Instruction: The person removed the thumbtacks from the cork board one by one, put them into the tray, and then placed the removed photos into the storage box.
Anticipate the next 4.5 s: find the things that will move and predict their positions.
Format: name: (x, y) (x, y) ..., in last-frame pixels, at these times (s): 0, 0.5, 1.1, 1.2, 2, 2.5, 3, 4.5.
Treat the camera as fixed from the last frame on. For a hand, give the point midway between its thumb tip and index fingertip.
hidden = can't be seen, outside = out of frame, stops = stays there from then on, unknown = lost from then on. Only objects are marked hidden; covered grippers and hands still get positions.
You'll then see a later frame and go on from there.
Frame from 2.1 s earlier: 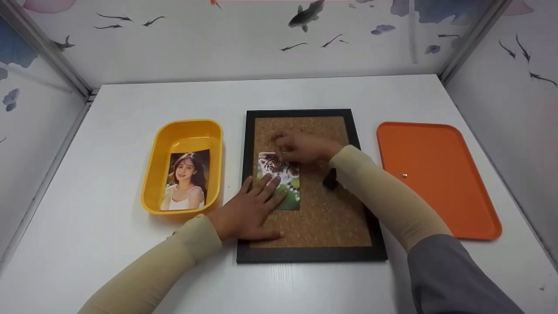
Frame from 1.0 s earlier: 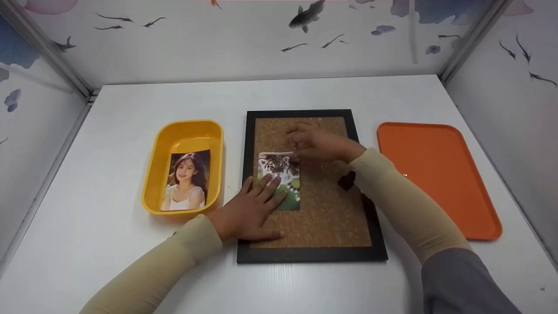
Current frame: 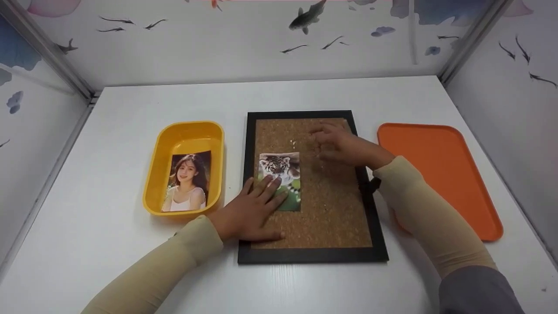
small metal thumbtack: hidden hidden hidden hidden (382, 166) (400, 172) hidden hidden
right hand: (321, 156) (335, 156) (354, 160) (356, 161) (386, 170) (403, 175) (412, 178) (420, 182)

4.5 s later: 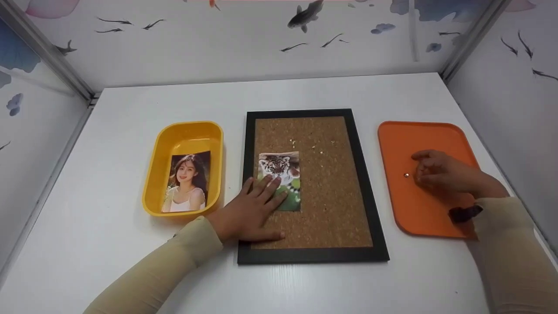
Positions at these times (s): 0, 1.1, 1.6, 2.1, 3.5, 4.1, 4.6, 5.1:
right hand: (421, 181) (418, 183) (419, 184) (420, 184) (419, 182) (417, 175) (419, 177) (412, 174)

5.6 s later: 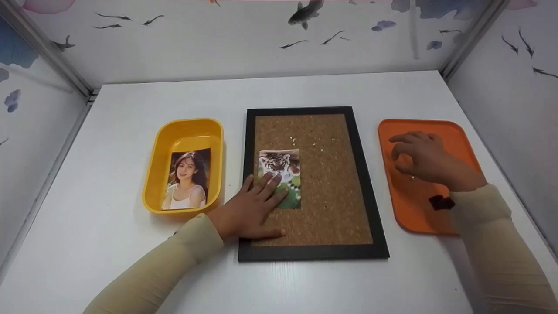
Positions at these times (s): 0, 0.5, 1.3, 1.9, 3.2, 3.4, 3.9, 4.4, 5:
right hand: (398, 167) (386, 165) (373, 163) (358, 165) (324, 162) (320, 162) (310, 161) (306, 164) (305, 164)

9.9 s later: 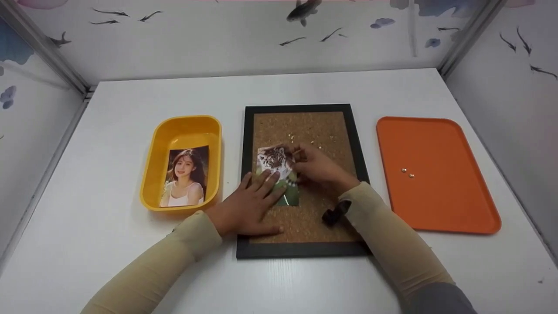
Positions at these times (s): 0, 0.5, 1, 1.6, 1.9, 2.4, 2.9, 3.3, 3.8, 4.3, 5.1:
left hand: (289, 207) (289, 207) (284, 205) (271, 202) (255, 195) (198, 178) (169, 177) (169, 180) unknown

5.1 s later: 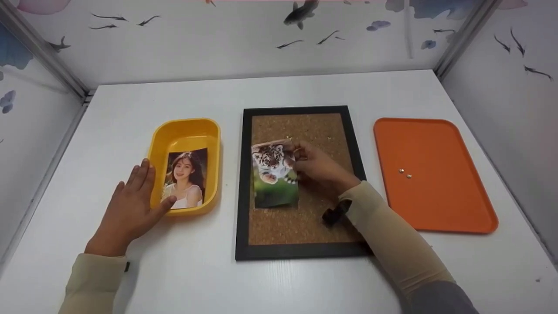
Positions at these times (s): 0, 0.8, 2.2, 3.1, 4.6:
tiger cub photo: (274, 174) (274, 169) (232, 162) (205, 165) (180, 166)
right hand: (293, 159) (293, 153) (250, 144) (221, 145) (197, 149)

